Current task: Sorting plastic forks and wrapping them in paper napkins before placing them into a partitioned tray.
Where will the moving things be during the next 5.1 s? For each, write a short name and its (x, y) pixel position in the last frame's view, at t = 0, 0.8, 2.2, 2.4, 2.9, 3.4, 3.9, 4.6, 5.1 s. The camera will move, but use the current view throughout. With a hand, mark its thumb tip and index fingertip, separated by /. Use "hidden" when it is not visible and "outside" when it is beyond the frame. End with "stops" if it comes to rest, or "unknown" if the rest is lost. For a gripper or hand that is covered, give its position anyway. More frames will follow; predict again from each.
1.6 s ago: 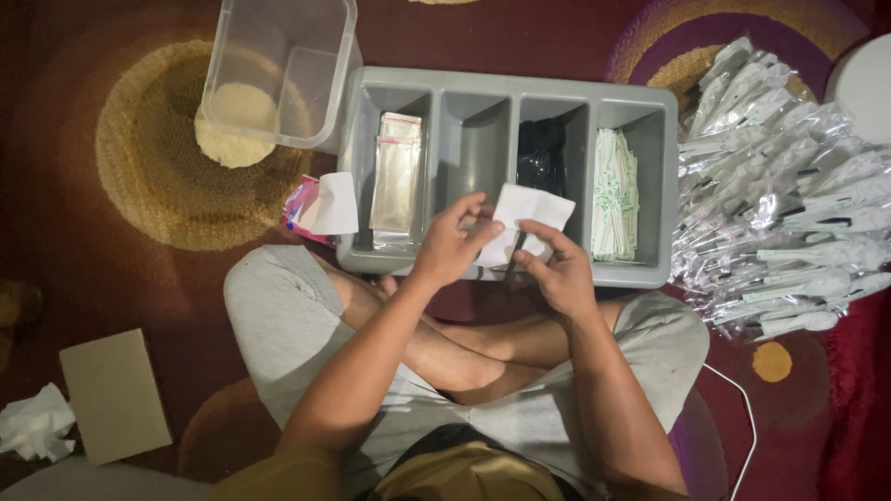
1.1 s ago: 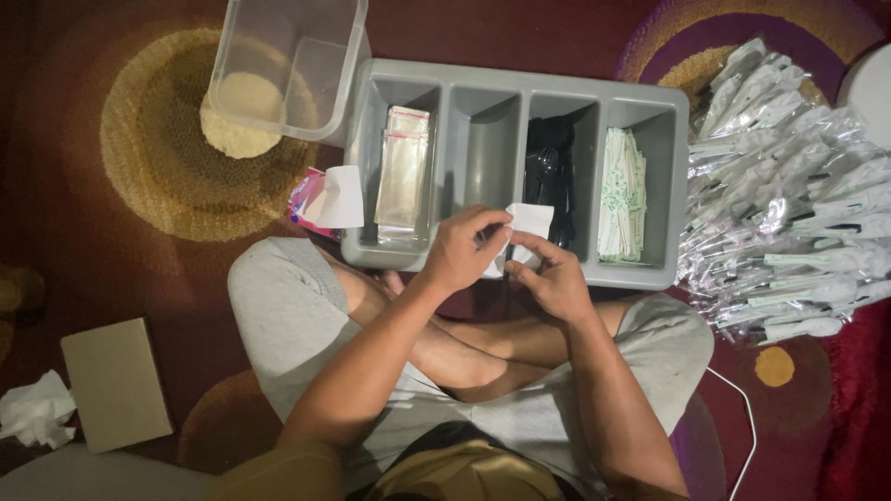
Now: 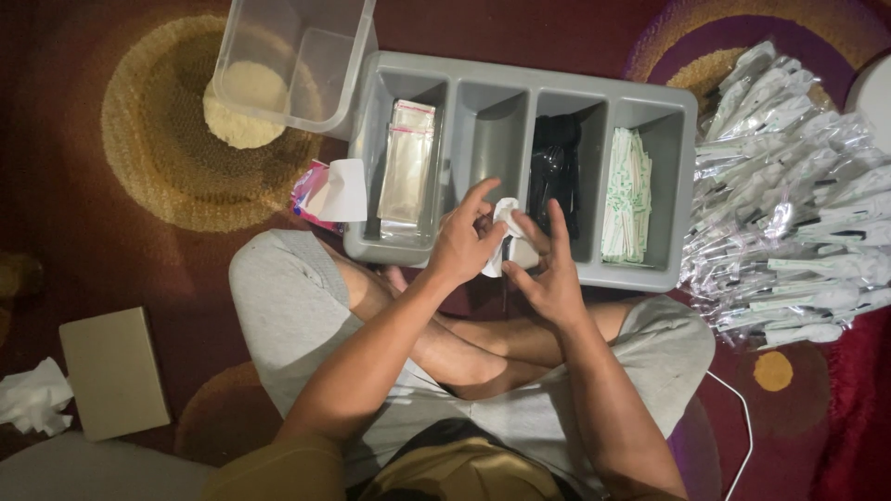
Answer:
white napkin wrapped around black plastic fork: (510, 237) (506, 237) (551, 227) (557, 226) (567, 220) (567, 218) stops
left hand: (501, 226)/(496, 183) (499, 211)/(499, 201) (515, 253)/(512, 241) (516, 256)/(512, 253) (552, 277)/(532, 261) (539, 256)/(533, 254) (540, 246)/(533, 245) (522, 236)/(512, 239) (520, 242)/(524, 235)
right hand: (503, 266)/(559, 200) (501, 266)/(528, 223) (536, 244)/(565, 203) (536, 241)/(570, 199) (556, 221)/(593, 197) (551, 219)/(589, 200) (549, 223)/(588, 203) (545, 223)/(583, 203) (546, 228)/(588, 195)

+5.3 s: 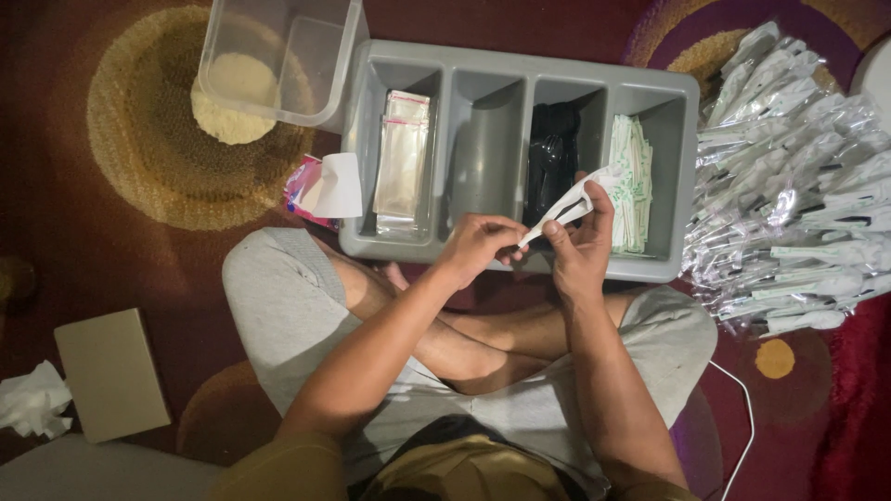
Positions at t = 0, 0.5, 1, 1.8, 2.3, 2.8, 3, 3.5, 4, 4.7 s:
white napkin wrapped around black plastic fork: (571, 202) (573, 193) (741, 212) (791, 242) (779, 230) (699, 215) (681, 209) (666, 209) (647, 218) (637, 208)
green-and-white paper-wrapped toothpick: hidden hidden hidden hidden (710, 131) (676, 226) (657, 220) (629, 227) (612, 240) (603, 231)
left hand: (521, 236)/(529, 233) (522, 237)/(525, 237) (591, 199)/(582, 204) (626, 128)/(624, 140) (673, 141)/(684, 144) (645, 235)/(646, 234) (627, 230)/(624, 229) (594, 242)/(586, 237) (386, 192)/(375, 190) (402, 164)/(402, 168)
right hand: (549, 220)/(594, 184) (541, 220)/(592, 177) (682, 227)/(778, 206) (769, 247)/(827, 237) (738, 238)/(804, 222) (646, 240)/(725, 198) (635, 237)/(702, 190) (632, 226)/(692, 193) (621, 243)/(662, 202) (614, 224)/(662, 188)

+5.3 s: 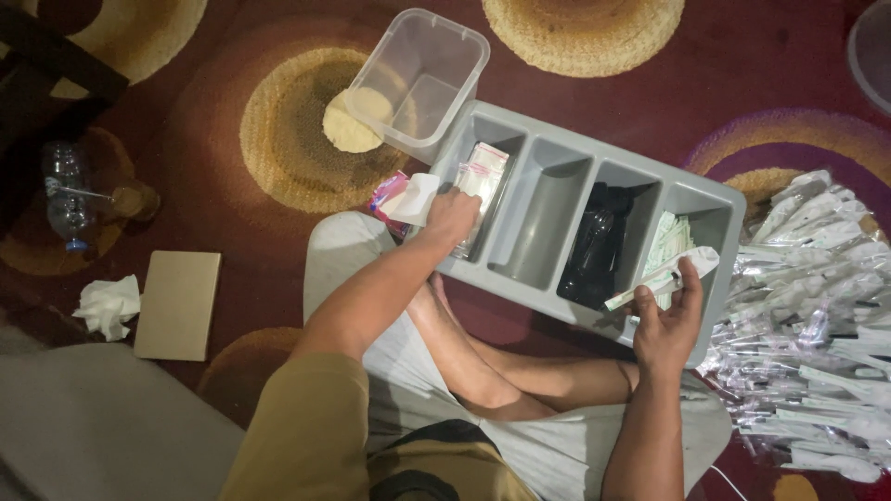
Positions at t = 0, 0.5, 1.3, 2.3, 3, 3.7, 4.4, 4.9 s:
white napkin wrapped around black plastic fork: (670, 276) (667, 274) (664, 276) (659, 273) (603, 267) (603, 269) (584, 293) (605, 287)
green-and-white paper-wrapped toothpick: (639, 291) (637, 290) (636, 293) (632, 291) (583, 285) (584, 288) (571, 318) (587, 314)
clear plastic sleeve: (475, 186) (475, 186) (464, 183) (455, 139) (552, 282) (557, 282) (548, 308) (535, 287)
left hand: (469, 213)/(468, 215) (467, 207)/(475, 192) (465, 202)/(471, 198) (453, 156)/(465, 144) (564, 272)/(579, 260) (562, 288)/(552, 241) (553, 293)/(556, 294) (497, 253)/(503, 246)
right hand: (647, 288)/(692, 264) (646, 288)/(690, 262) (643, 289)/(686, 262) (638, 288)/(679, 256) (589, 284)/(623, 248) (591, 286)/(619, 252) (570, 317)/(594, 269) (590, 312)/(611, 269)

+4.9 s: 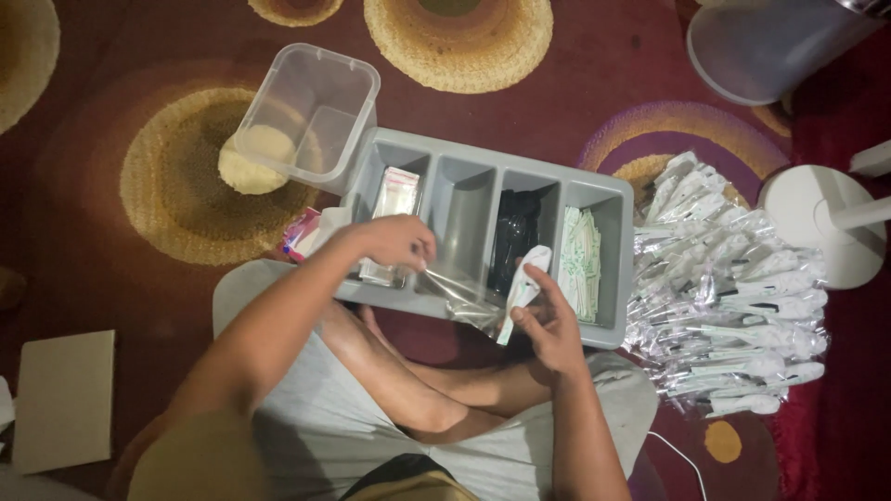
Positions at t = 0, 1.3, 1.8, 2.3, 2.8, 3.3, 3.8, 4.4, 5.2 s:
white napkin wrapped around black plastic fork: (525, 288) (550, 276) (547, 273) (542, 274) (530, 280) (476, 311) (483, 311) (489, 295) (482, 288)
green-and-white paper-wrapped toothpick: (512, 316) (530, 297) (526, 295) (523, 294) (513, 303) (478, 337) (483, 335) (489, 322) (488, 313)
clear plastic sleeve: (462, 296) hidden hidden (495, 302) (472, 281) (449, 255) (467, 266) (471, 264) (473, 255)
left hand: (420, 268)/(426, 261) outside (546, 499)/(583, 479) (488, 280)/(491, 295) (472, 273)/(472, 268) (451, 258)/(447, 251) (470, 268)/(469, 261) (477, 280)/(475, 268) (484, 283)/(477, 272)
right hand: (515, 314)/(528, 270) (535, 291)/(566, 253) (534, 291)/(563, 252) (528, 293)/(562, 252) (513, 305)/(537, 264) (482, 343)/(475, 304) (486, 337)/(480, 297) (492, 322)/(504, 276) (490, 313)/(512, 264)

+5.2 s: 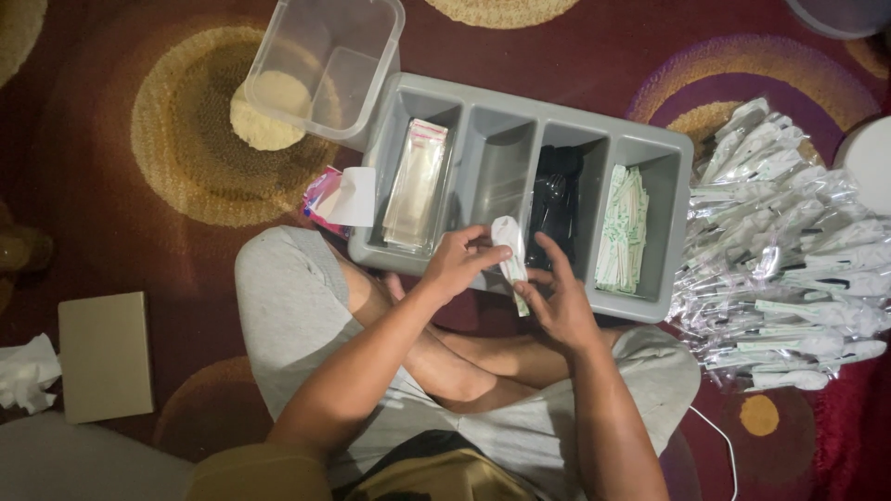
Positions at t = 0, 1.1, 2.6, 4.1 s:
white napkin wrapped around black plastic fork: (511, 259) (499, 220) (493, 204) (616, 236)
green-and-white paper-wrapped toothpick: (517, 287) (508, 239) (497, 228) hidden
clear plastic sleeve: (501, 223) (493, 203) (494, 219) (599, 259)
left hand: (513, 254)/(505, 241) (514, 257)/(502, 249) (524, 266)/(520, 256) (518, 323)/(520, 321)
right hand: (519, 286)/(545, 234) (518, 274)/(531, 261) (513, 279)/(539, 260) (582, 284)/(592, 260)

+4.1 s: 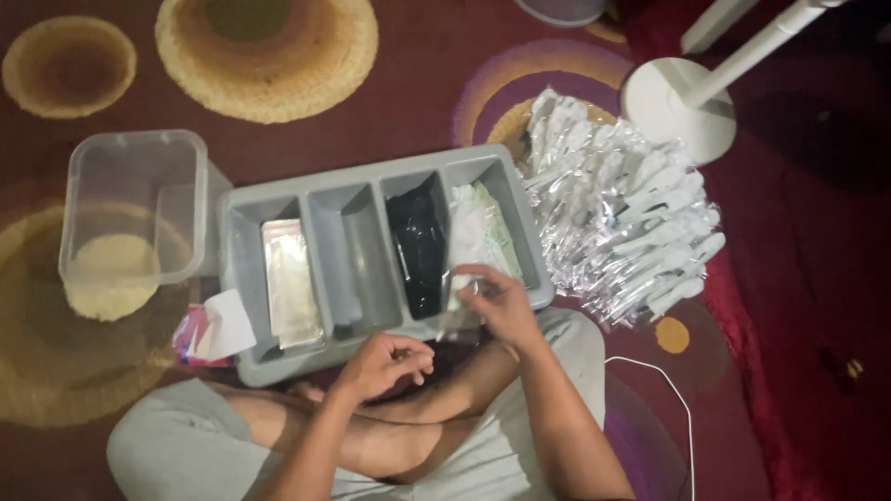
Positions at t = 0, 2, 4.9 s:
white paper napkin: (227, 324) (255, 320) hidden
left hand: (426, 361)/(430, 357) (218, 382)/(205, 373) unknown
right hand: (461, 299)/(461, 275) (499, 326)/(496, 321) unknown

